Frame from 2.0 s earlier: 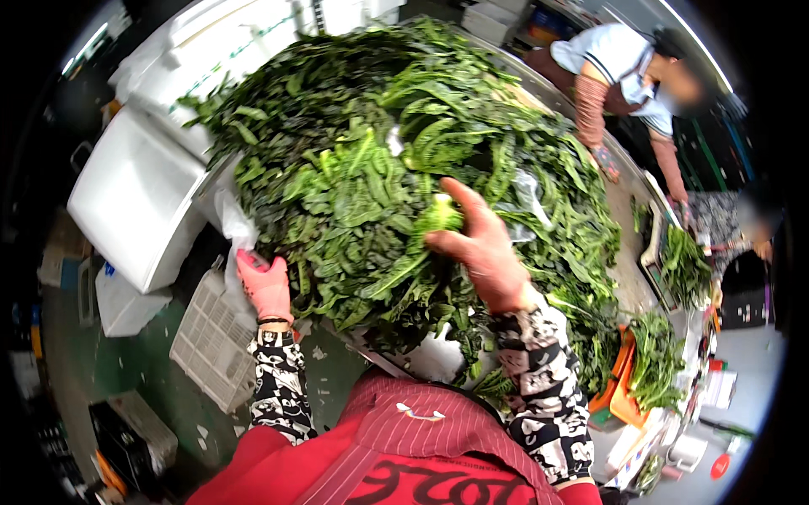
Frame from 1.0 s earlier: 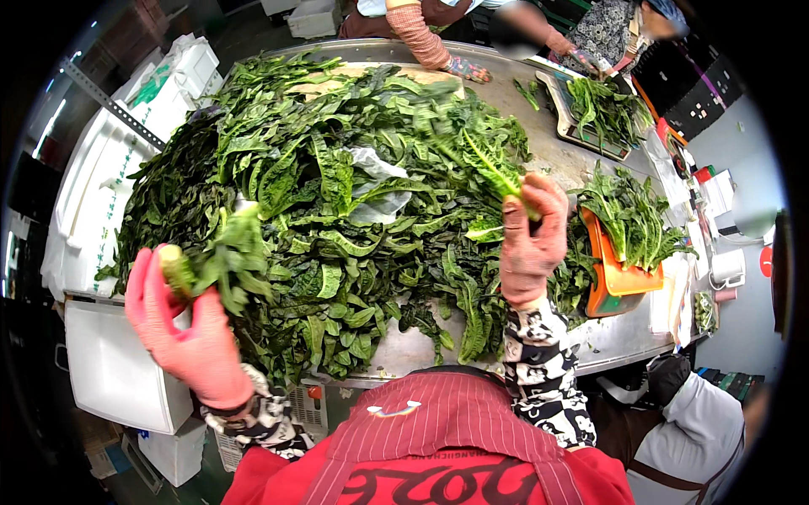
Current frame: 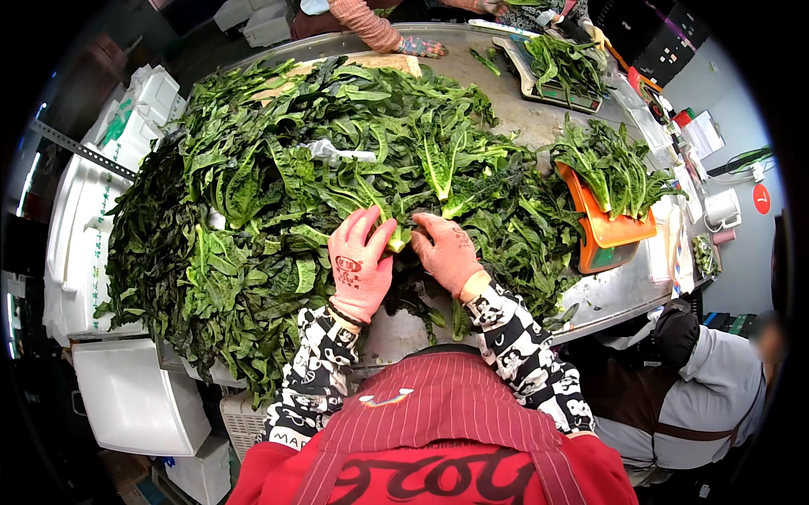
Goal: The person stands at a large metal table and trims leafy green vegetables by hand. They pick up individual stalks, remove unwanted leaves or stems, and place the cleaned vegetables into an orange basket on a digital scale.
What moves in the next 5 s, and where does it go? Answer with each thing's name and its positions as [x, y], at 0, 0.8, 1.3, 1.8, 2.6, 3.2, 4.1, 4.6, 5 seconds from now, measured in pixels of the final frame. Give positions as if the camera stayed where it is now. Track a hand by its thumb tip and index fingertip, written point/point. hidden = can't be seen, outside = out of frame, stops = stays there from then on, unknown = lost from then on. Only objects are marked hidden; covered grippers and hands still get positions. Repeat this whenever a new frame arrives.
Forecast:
long-leaved lettuce bunch: [367, 206] [377, 172] [334, 197] [331, 275] [333, 203] [254, 252] [369, 206] [343, 255] [301, 222]
left hand: [385, 249]/[394, 222] [386, 254]/[379, 254] [362, 217]/[385, 208] [383, 250]/[364, 226] [390, 236]/[397, 221] [352, 232]/[343, 197] [408, 242]/[425, 232] [399, 263]/[382, 231] [357, 238]/[364, 210]
right hand: [416, 238]/[418, 217] [408, 226]/[426, 186] [394, 231]/[395, 225] [440, 201]/[417, 212] [398, 262]/[399, 253] [466, 187]/[462, 178] [438, 236]/[433, 244] [419, 240]/[411, 251] [417, 205]/[447, 186]

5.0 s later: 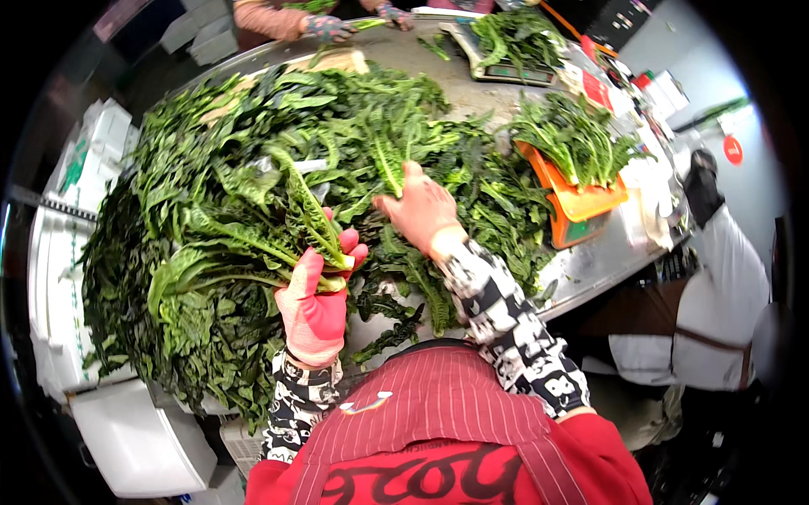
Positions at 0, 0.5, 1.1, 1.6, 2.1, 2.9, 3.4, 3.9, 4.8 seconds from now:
long-leaved lettuce bunch: [259, 246] [313, 227] [314, 235] [337, 268] [427, 284] [419, 290] [431, 283] stops
left hand: [316, 254]/[320, 223] [357, 252]/[359, 233] [373, 267]/[377, 262] [379, 312]/[379, 281] [439, 313]/[436, 319] [426, 317]/[387, 324] [423, 331]/[395, 338] [316, 314]/[302, 328] [179, 234]/[143, 245]
right hand: [377, 207]/[405, 182] [397, 218]/[411, 177] [390, 278]/[392, 276] [427, 359]/[434, 351] [474, 291]/[519, 274] [481, 287]/[508, 267] [507, 284]/[527, 259] [382, 245]/[372, 216] [309, 338]/[307, 316]

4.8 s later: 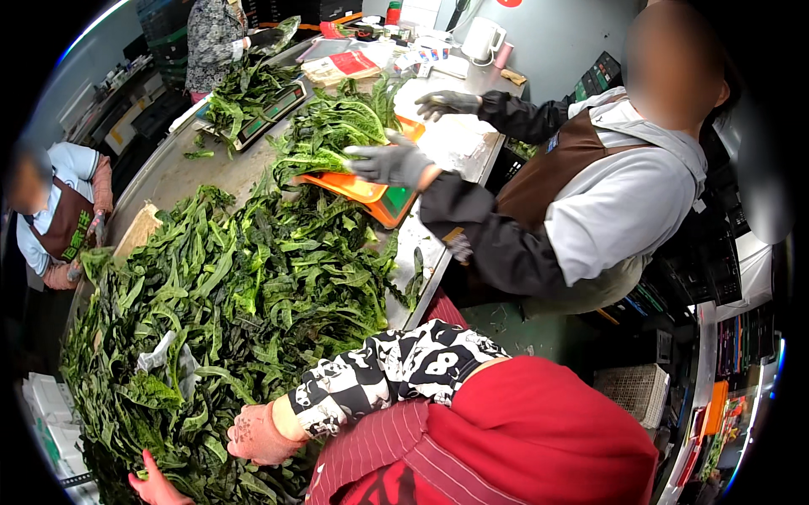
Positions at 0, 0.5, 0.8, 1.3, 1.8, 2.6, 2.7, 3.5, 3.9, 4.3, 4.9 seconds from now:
bunch of bright green lettuce: [184, 485] [186, 480] [144, 462] [253, 283] [239, 311] [222, 306] [229, 309] [221, 334] [213, 331] [212, 339] [227, 327]
left hand: [143, 452]/[133, 475] [158, 469]/[150, 467] [138, 455]/[105, 459] [257, 363]/[242, 351] [233, 343]/[248, 320] [243, 341]/[244, 330] [241, 344]/[243, 329] [258, 341]/[263, 323] [230, 343]/[234, 334] [261, 340]/[251, 331] [248, 338]/[251, 317]
right hand: [262, 461]/[250, 446] [274, 462]/[265, 448] [224, 416]/[219, 425] [293, 305]/[273, 277] [271, 312]/[249, 282] [262, 296]/[257, 290] [266, 283]/[259, 277] [258, 337]/[246, 330] [243, 373]/[241, 361] [230, 312]/[240, 306] [240, 324]/[241, 306]

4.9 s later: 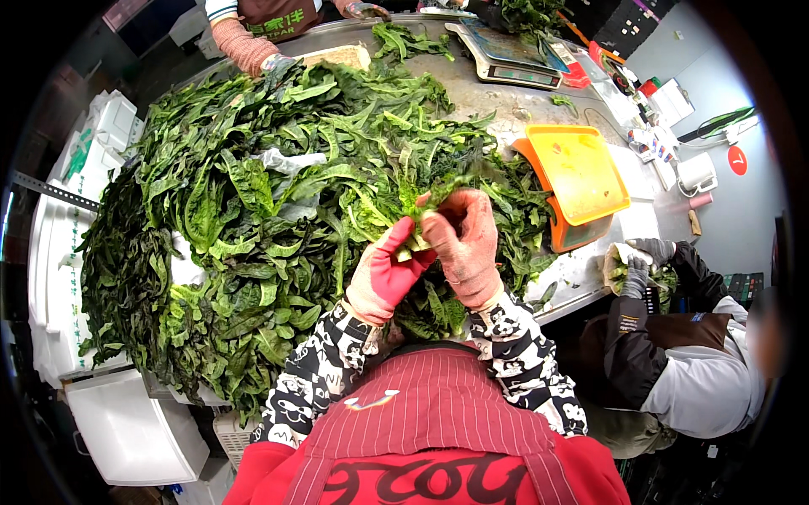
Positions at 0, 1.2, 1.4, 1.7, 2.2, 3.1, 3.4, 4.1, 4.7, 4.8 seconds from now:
long-leaved lettuce bunch: [432, 309] [432, 309] [432, 309] [441, 308] [427, 294] [458, 209] [441, 241] [424, 240] [416, 224] [395, 225]
bunch of bright green lettuce: [394, 202] [361, 298] [384, 283] [386, 279] [328, 282] [379, 233] [382, 242] [375, 245] [365, 232] [353, 233]
bunch of trimmed lettuce: hidden [481, 283] [490, 275] [485, 281] [495, 261] [518, 148] [614, 127] [580, 165] [603, 169] [603, 169]
left hand: [410, 229]/[425, 215] [378, 346]/[380, 341] [403, 331]/[403, 329] [408, 325]/[407, 324] [382, 341]/[378, 321] [406, 253]/[406, 243] [417, 269]/[403, 256] [408, 271]/[398, 263] [406, 266]/[402, 258] [392, 259]/[392, 255]
right hand: [428, 214]/[439, 201] [456, 312]/[509, 283] [464, 297]/[489, 284] [456, 312]/[477, 293] [469, 301]/[501, 271] [520, 196]/[563, 156] [605, 160]/[631, 140] [596, 188]/[625, 172] [474, 257]/[479, 217] [445, 265]/[456, 227]

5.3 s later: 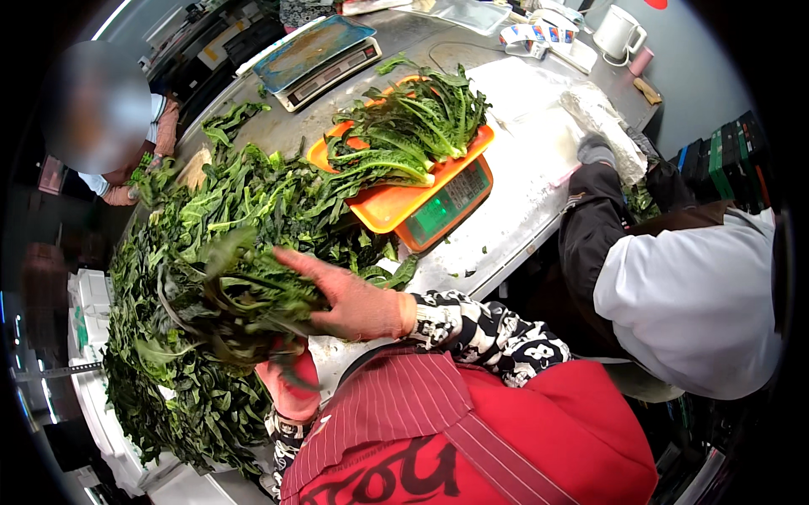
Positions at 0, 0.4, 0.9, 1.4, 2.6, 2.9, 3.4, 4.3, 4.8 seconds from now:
long-leaved lettuce bunch: [247, 297] [371, 76] [399, 138] stops
bunch of bright green lettuce: [221, 322] [234, 289] [262, 292] [337, 162] [427, 111] stops
slender lettuce stalk: hidden hidden hidden hidden [357, 328] [327, 328] [278, 326] [252, 368] [224, 370]
broad lettuce leaf: hidden hidden hidden hidden hidden hidden [331, 360] [327, 333] hidden
left hand: [277, 340]/[272, 319] [258, 294]/[261, 267] [313, 295]/[299, 273] [351, 311]/[327, 273] [365, 343]/[350, 316] [338, 329]/[326, 317] [273, 328]/[284, 299] [270, 370]/[278, 361] [249, 386]/[257, 377]
right hand: [307, 314]/[281, 247] [374, 146]/[377, 104] [340, 296]/[333, 218] [362, 227]/[388, 157] [375, 325]/[367, 316] [353, 320]/[337, 304] [337, 330]/[330, 296] [341, 375]/[339, 358] [343, 348]/[352, 305]

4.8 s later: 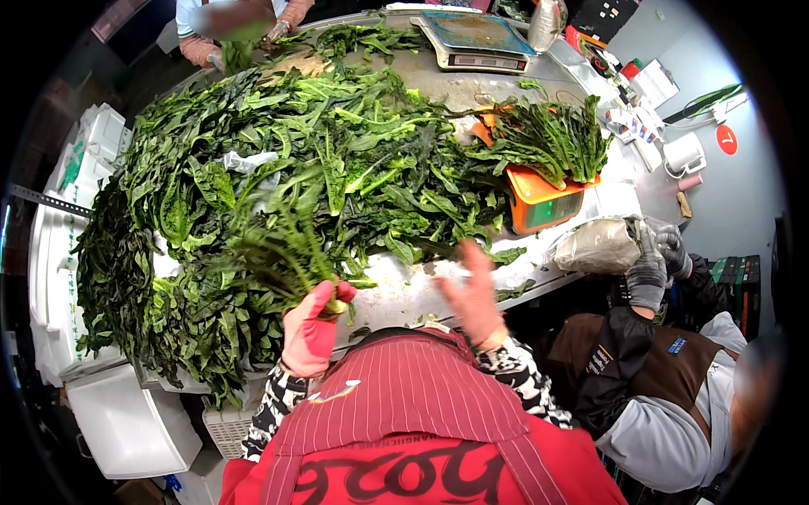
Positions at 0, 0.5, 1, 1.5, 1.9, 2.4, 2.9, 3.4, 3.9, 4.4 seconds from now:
slender lettuce stalk: [293, 259] [235, 275] [257, 253] [243, 255] [319, 225] [231, 284] [208, 316] [256, 253] [279, 240] [296, 224]
narrow lettuce stalk: [334, 174] [334, 174] [334, 174] [366, 165] [351, 202] hidden hidden hidden hidden hidden
small lettuce head: [217, 184] [217, 184] [217, 184] [217, 184] [217, 184] [217, 184] [220, 183] [309, 227] [324, 222] [328, 207]
left hand: [323, 289]/[334, 282] [266, 294]/[281, 279] [279, 275]/[288, 260] [278, 276]/[287, 260] [340, 249]/[349, 234] [270, 297]/[272, 269] [230, 329]/[233, 300] [266, 261]/[284, 238] [305, 252]/[320, 234] [317, 249]/[334, 238]
right hand: [440, 286]/[468, 249] [409, 244]/[443, 217] [340, 196]/[349, 187] [360, 196]/[357, 194] [376, 233]/[374, 186] [283, 249]/[268, 231] [243, 190]/[251, 177] [335, 212]/[322, 202] [350, 238]/[354, 240] [350, 258]/[353, 243]

